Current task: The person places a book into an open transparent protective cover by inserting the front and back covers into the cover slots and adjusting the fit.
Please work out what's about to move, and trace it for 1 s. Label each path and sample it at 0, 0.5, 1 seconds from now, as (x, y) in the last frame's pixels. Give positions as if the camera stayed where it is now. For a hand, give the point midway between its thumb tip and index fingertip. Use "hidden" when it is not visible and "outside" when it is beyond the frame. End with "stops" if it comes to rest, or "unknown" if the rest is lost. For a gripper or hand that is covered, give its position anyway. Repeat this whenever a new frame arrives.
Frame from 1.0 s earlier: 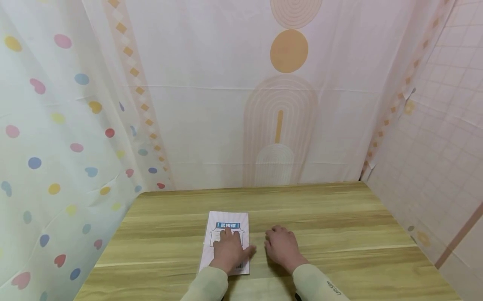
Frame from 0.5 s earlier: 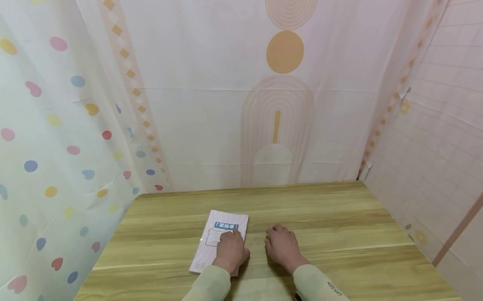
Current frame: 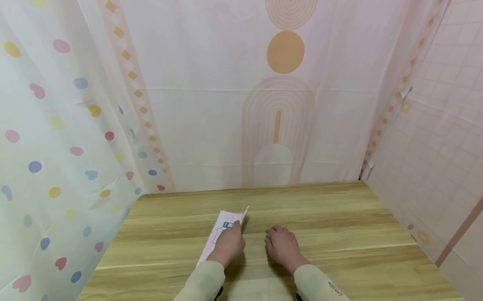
pink illustrated paperback book: (221, 237) (237, 235) (248, 227)
left hand: (228, 231) (228, 218) (228, 207)
right hand: (255, 235) (251, 232) (244, 224)

